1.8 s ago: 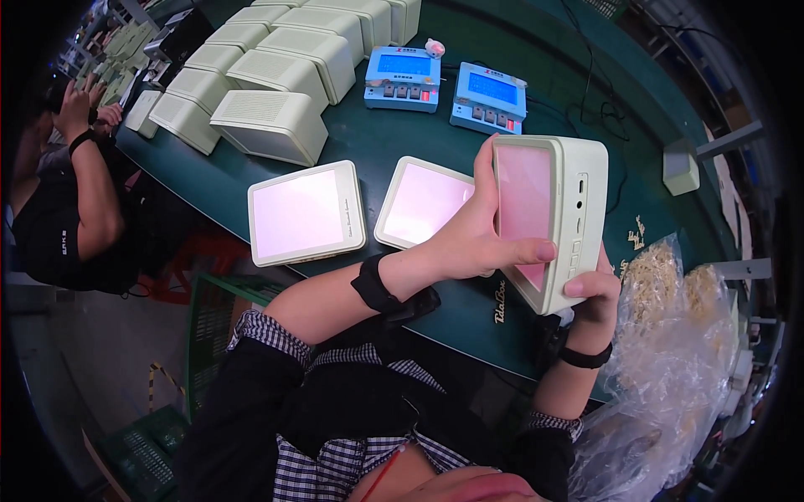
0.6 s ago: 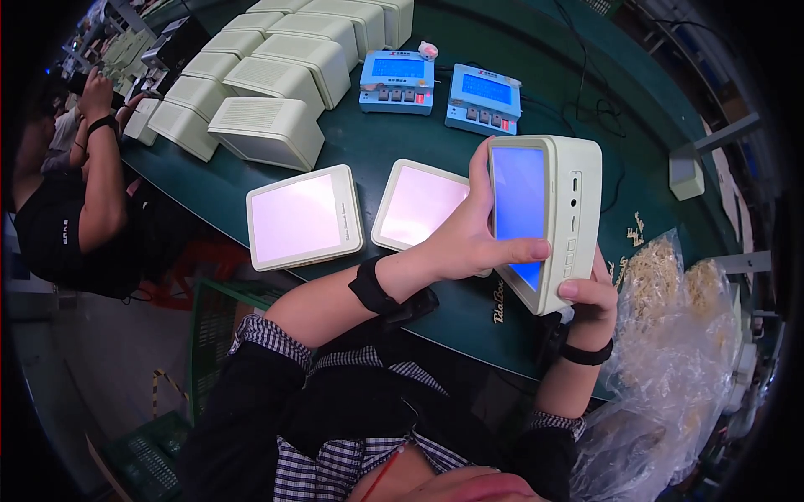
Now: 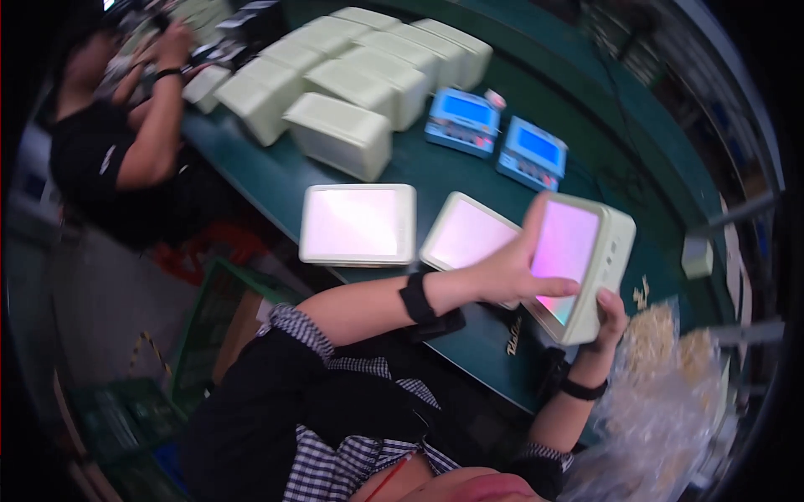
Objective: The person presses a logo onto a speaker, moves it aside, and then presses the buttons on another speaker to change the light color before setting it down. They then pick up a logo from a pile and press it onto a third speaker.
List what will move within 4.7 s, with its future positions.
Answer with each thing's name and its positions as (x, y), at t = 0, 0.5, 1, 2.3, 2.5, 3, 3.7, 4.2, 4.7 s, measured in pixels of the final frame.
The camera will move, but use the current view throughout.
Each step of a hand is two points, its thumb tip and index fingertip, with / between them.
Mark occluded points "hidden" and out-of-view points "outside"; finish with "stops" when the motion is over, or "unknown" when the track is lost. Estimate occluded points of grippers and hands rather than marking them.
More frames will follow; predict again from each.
pale green speaker with light panel: (578, 266) (646, 270) (622, 280) (611, 280) (609, 281) (611, 279) (650, 281) (689, 228) (681, 235)
pale green speaker with light panel: (471, 241) (480, 249) (477, 257) (481, 250) (481, 250) (480, 248) (481, 253) (483, 253) (494, 254)
left hand: (574, 290)/(554, 192) (512, 305)/(531, 246) (480, 319)/(513, 292) (463, 289)/(487, 214) (466, 289)/(485, 213) (464, 288)/(489, 218) (452, 295)/(484, 223) (449, 304)/(484, 235) (462, 304)/(496, 233)
right hand: (606, 294)/(596, 257) (675, 305)/(660, 270) (651, 300)/(639, 271) unknown

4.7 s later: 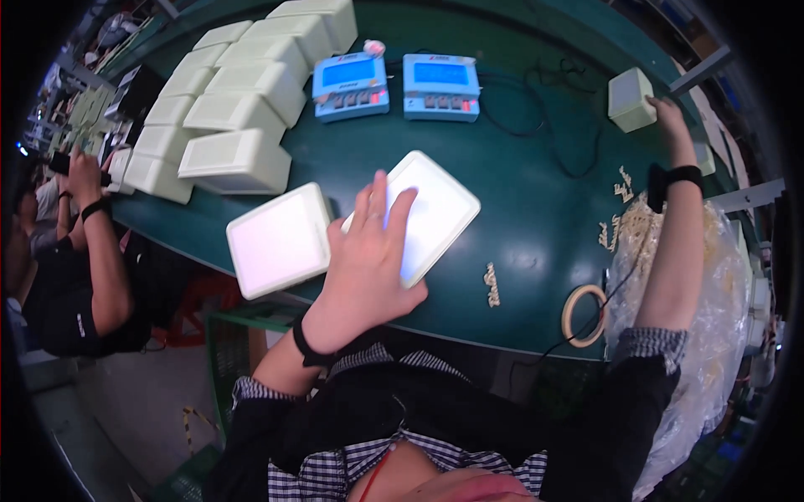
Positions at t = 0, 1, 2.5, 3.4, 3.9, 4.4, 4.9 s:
pale green speaker with light panel: (632, 99) (683, 155) stops
pale green speaker with light panel: (418, 216) (471, 208) (556, 269) (574, 296) (607, 271) (656, 139) (617, 84)
pale green speaker with light panel: (280, 240) (280, 240) (389, 201) (446, 220) stops
pale green speaker with light panel: (234, 161) (234, 161) (234, 161) (203, 175) (233, 207) (280, 230) (289, 201)
pale green speaker with light panel: (234, 115) (234, 115) (234, 115) (224, 131) (262, 164) (340, 236) (342, 237)
left hand: (413, 279)/(409, 193) (394, 316)/(315, 187) (403, 262)/(370, 196) (251, 155)/(197, 118) (284, 190)/(239, 146) (329, 297)/(320, 227) (340, 285)/(317, 210)
right hand: (646, 90)/(652, 92) (482, 207)/(442, 142) (612, 194)/(573, 131) (613, 196)/(583, 135) (614, 188)/(586, 136) (661, 112)/(641, 94) (624, 71)/(613, 76)

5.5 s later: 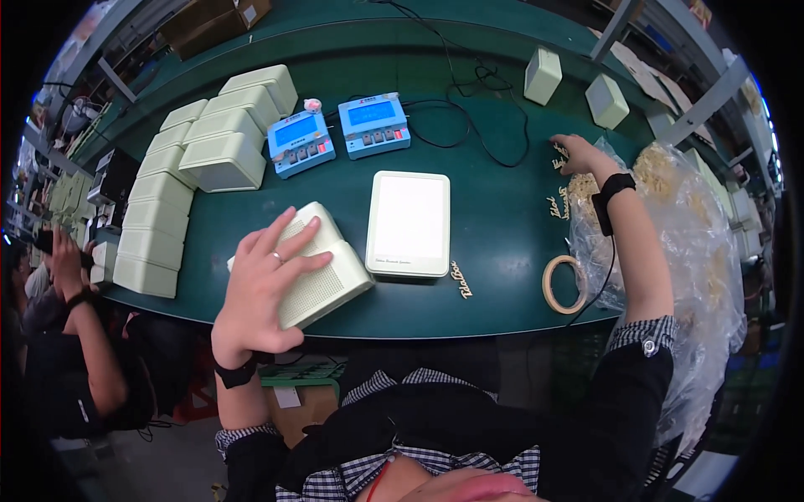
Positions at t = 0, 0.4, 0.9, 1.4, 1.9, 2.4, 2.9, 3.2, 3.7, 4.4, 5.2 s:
pale green speaker with light panel: (324, 284) (321, 281) (317, 282) (316, 287) (318, 281) (320, 282) (327, 278) (321, 292) (320, 301) stops
pale green speaker with light panel: (308, 228) (304, 217) (307, 215) (301, 220) (304, 214) (307, 215) (311, 220) (306, 243) (288, 253) stops
gold script logo: hidden hidden hidden hidden hidden hidden (621, 283) (457, 229) (330, 290) (247, 272) (296, 244)
gold script logo: hidden hidden hidden hidden hidden hidden (632, 285) (479, 221) (368, 277) (494, 258) (494, 258)
left hand: (303, 326)/(321, 253) (285, 311)/(313, 238) (284, 312)/(304, 235) (283, 314)/(302, 238) (283, 311)/(302, 237) (284, 312)/(303, 239) (302, 311)/(309, 226) (317, 326)/(318, 245) (320, 314)/(308, 279) (247, 303)/(238, 297) (248, 313)/(229, 305)
right hand: (565, 169)/(553, 140) (571, 172)/(565, 139) (656, 276)/(657, 276) (608, 214)/(614, 210) (616, 215)/(616, 201) (650, 248)/(656, 235) (608, 294)/(629, 279) (472, 241)/(480, 203) (368, 281)/(352, 274) (499, 244)/(500, 206) (310, 246)/(290, 241)

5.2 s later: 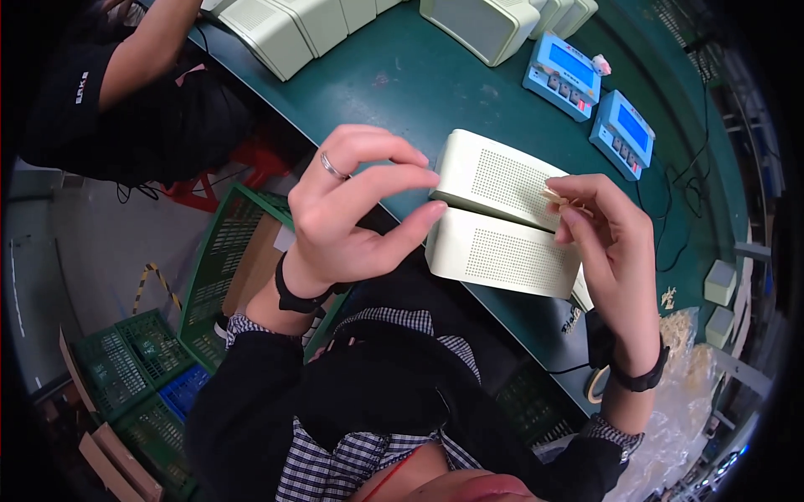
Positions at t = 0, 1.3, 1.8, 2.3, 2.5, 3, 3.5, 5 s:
pale green speaker with light panel: (505, 255) (505, 255) (505, 255) (505, 255) (505, 255) (499, 244) (475, 229) (472, 224)
pale green speaker with light panel: (505, 179) (515, 182) (514, 184) (505, 184) (507, 188) (516, 181) (498, 162) (500, 147)
gold script logo: (565, 203) (523, 187) (524, 189) (526, 199) (529, 203) (533, 195) (512, 159) (512, 159)
gold script logo: (570, 319) (570, 319) (570, 319) (570, 319) (570, 319) (570, 319) (576, 316) (484, 231)
left hand: (427, 200)/(427, 179) (500, 173)/(503, 120) (508, 182)/(505, 143) (516, 202)/(488, 171) (519, 192)/(487, 176) (515, 172)/(489, 161) (445, 113)/(451, 100) (365, 196)/(363, 135)
right hand: (564, 212)/(551, 185) (531, 195)/(531, 164) (528, 186)/(529, 164) (525, 192)/(519, 159) (537, 192)/(522, 159) (601, 192)/(600, 144) (568, 327)/(583, 314) (495, 227)/(505, 221)

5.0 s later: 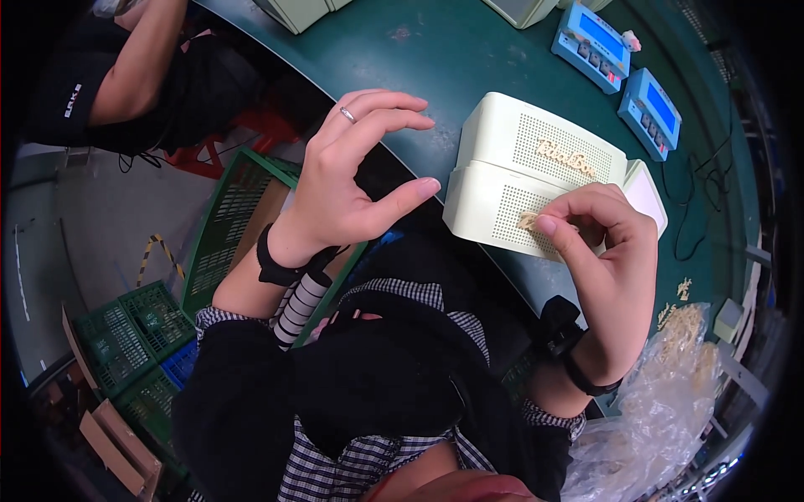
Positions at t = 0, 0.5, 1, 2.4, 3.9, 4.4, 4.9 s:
pale green speaker with light panel: (546, 146) (546, 146) (546, 146) (548, 152) (553, 148) (555, 162) (561, 166)
gold script logo: (535, 223) (531, 219) (531, 220) (538, 228) (526, 211) (508, 211) (508, 214)
left hand: (421, 182)/(423, 124) (438, 186)/(435, 129) (438, 188)/(437, 129) (525, 229)/(485, 83) (548, 218)/(473, 98) (531, 226)/(485, 124) (531, 237)/(487, 119)
right hand: (544, 221)/(552, 215) (538, 209)/(551, 206) (534, 208)/(551, 202) (558, 252)/(566, 226) (565, 236)/(609, 174) (542, 246)/(608, 190) (545, 246)/(614, 193)

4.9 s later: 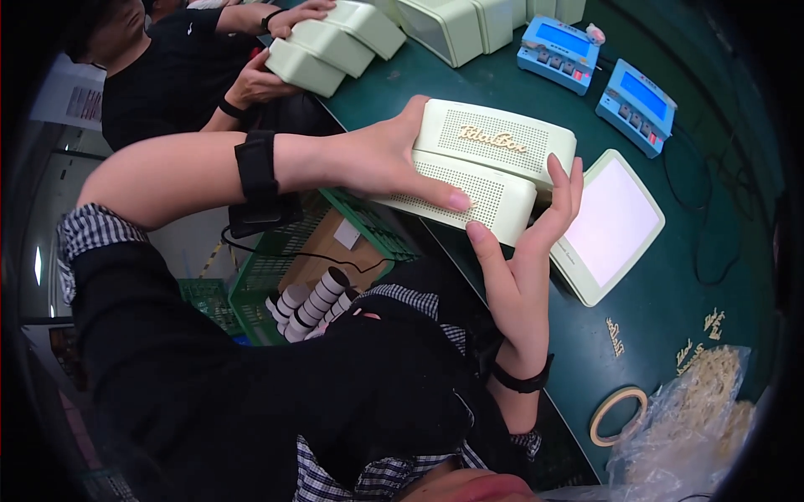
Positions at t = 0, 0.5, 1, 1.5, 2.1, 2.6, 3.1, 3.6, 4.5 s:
pale green speaker with light panel: (605, 226) (605, 226) (633, 219) stops
pale green speaker with light panel: (457, 197) (460, 197) (471, 222) (438, 252) (522, 263) (511, 233) (535, 275) (544, 277) (519, 250)
pale green speaker with light panel: (495, 138) (497, 137) (509, 151) (464, 193) (396, 167) (413, 98) (523, 131) stops
left hand: (457, 208)/(438, 118) (453, 215)/(497, 71) (465, 218)/(557, 200) (431, 216)/(520, 121) (368, 187)/(416, 171) (395, 145)/(428, 47) (490, 149)/(554, 79) (494, 164)/(536, 88) (503, 166)/(542, 83)
right hand: (475, 219)/(556, 151) (490, 226)/(574, 162) (538, 274)/(624, 207) (447, 281)/(585, 201) (487, 279)/(565, 182) (483, 294)/(566, 202) (502, 334)/(590, 243) (511, 334)/(598, 243) (494, 303)/(543, 225)

